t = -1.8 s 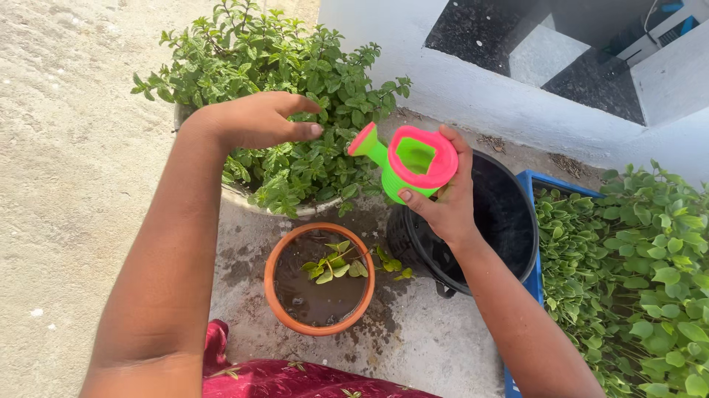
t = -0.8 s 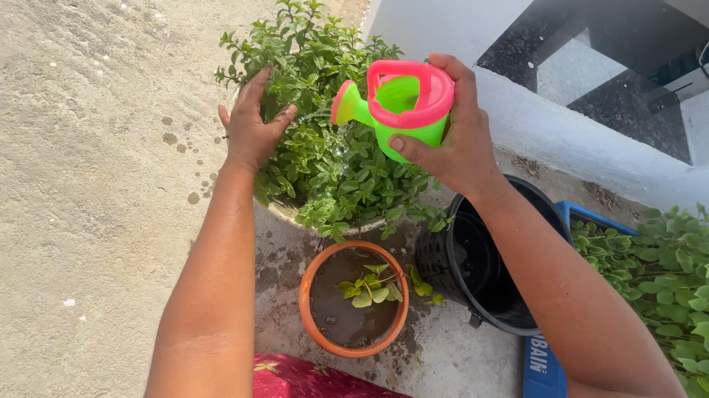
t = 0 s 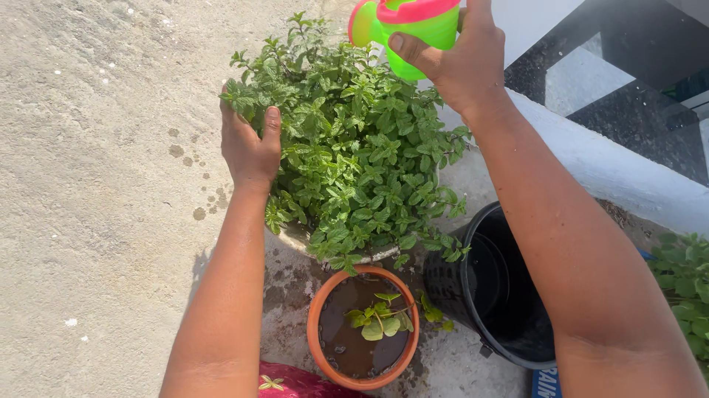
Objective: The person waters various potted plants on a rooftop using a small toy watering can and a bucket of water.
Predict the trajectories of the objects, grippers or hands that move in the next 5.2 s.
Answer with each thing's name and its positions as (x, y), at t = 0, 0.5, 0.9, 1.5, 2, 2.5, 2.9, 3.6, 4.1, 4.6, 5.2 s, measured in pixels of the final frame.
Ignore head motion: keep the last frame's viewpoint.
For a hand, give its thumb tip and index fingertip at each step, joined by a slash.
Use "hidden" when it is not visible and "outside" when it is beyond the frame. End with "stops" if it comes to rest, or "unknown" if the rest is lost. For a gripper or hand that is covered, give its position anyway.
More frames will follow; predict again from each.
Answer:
green and pink toy watering can: (418, 28) (500, 39) (552, 83) (519, 90) (476, 33) (517, 57) (476, 114) (566, 237) (558, 297) (506, 287) (504, 291)
left hand: (274, 110)/(230, 85) (284, 111)/(241, 84) (287, 115)/(249, 85) (309, 143)/(266, 96) (310, 146)/(277, 99) (308, 146)/(275, 98) (306, 142)/(270, 93) (286, 126)/(225, 77) (419, 151)/(420, 130) (512, 331)/(532, 301) (490, 321)/(493, 286)
right hand: (391, 48)/outside (476, 48)/(525, 0) (528, 91)/(588, 34) (497, 106)/(544, 20) (466, 26)/(500, 1) (510, 47)/(545, 21) (443, 132)/(484, 58) (571, 255)/(605, 229) (540, 306)/(583, 274) (496, 310)/(513, 269) (497, 311)/(492, 286)

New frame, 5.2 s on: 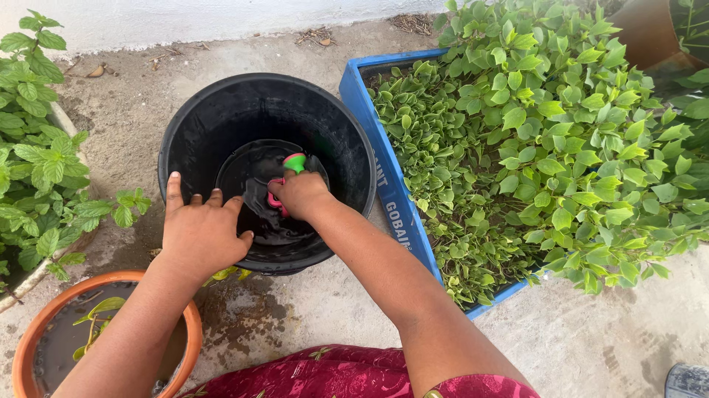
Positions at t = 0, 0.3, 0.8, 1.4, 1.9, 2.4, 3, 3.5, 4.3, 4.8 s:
green and pink toy watering can: (286, 184) (294, 187) (268, 202) (260, 174) (163, 219) outside outside outside outside outside
black plastic bucket: (267, 174) (268, 173) (270, 174) (280, 180) stops
left hand: (246, 236)/(234, 198) (247, 236)/(238, 198) (247, 228)/(240, 185) (235, 218)/(207, 169) (126, 238)/(95, 145) outside outside outside outside outside
right hand: (288, 208)/(274, 187) (295, 203)/(285, 189) (283, 215)/(269, 203) (261, 200)/(274, 167) (189, 256)/(176, 145) (6, 270)/(22, 143) outside outside outside outside

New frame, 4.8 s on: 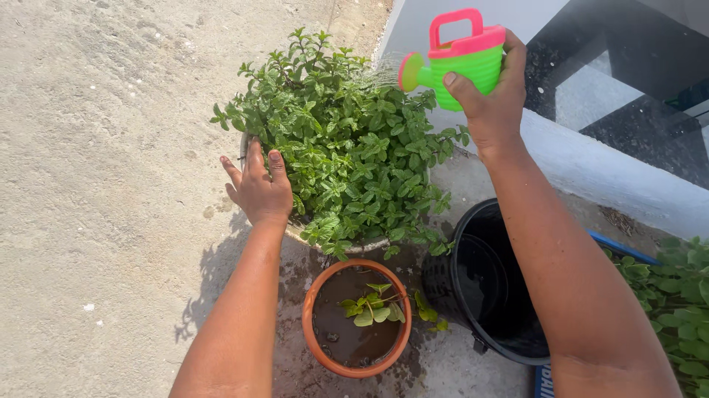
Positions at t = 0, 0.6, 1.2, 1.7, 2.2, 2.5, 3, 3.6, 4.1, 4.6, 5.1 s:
green and pink toy watering can: (463, 69) (501, 115) (480, 88) (492, 114) (481, 144) (473, 132) (517, 184) (529, 272) (507, 282) (500, 303) (497, 302)
black plastic bucket: (512, 281) (512, 281) (512, 281) (512, 281) (512, 281) (512, 281) (512, 281) (512, 281) (512, 281) (550, 309) (561, 324)
left hand: (276, 150)/(254, 140) (282, 149)/(263, 134) (296, 155)/(279, 137) (307, 161)/(284, 138) (319, 167)/(288, 127) (318, 166)/(287, 126) (313, 163)/(278, 125) (312, 155)/(275, 120) (493, 290)/(500, 240) (491, 299)/(510, 255) (492, 306)/(521, 271)
right hand: (452, 78)/(490, 31) (491, 128)/(524, 72) (465, 99)/(505, 49) (481, 124)/(509, 69) (477, 166)/(491, 94) (457, 168)/(490, 83) (522, 195)/(548, 163) (524, 279)/(549, 256) (496, 300)/(518, 272) (493, 328)/(490, 304) (490, 323)/(483, 307)

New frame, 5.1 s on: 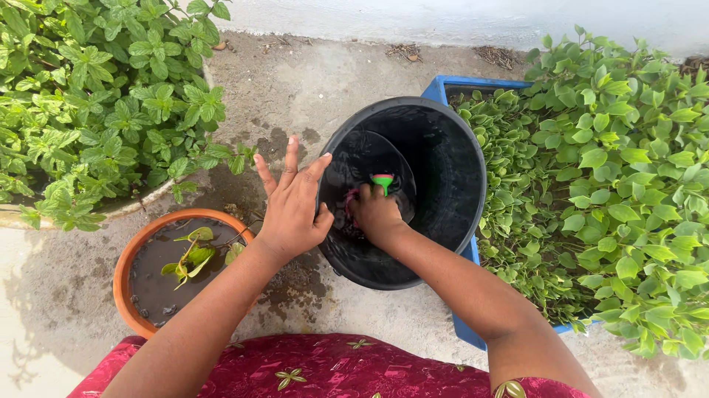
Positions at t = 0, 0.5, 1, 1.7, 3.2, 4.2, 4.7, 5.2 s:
green and pink toy watering can: (367, 193) (355, 177) (360, 155) (250, 124) outside outside outside hidden
black plastic bucket: (401, 192) (377, 171) (366, 165) stops
left hand: (318, 207)/(323, 155) (303, 192)/(291, 140) (303, 190)/(288, 135) (285, 178)/(209, 67) outside outside outside unknown
right hand: (366, 218)/(357, 205) (351, 207)/(365, 178) (354, 184)/(377, 161) (264, 170)/(277, 135) (161, 199)/(162, 198) (153, 206)/(152, 199) stops

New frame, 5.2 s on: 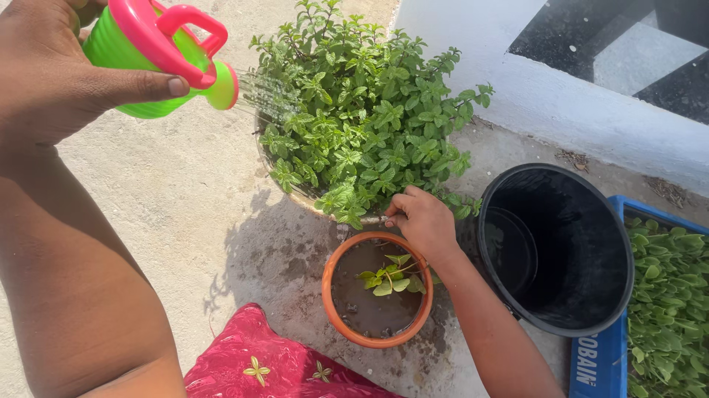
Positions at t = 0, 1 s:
green and pink toy watering can: (150, 57) (328, 84)
left hand: (190, 89)/(161, 10) (346, 130)/(339, 29)

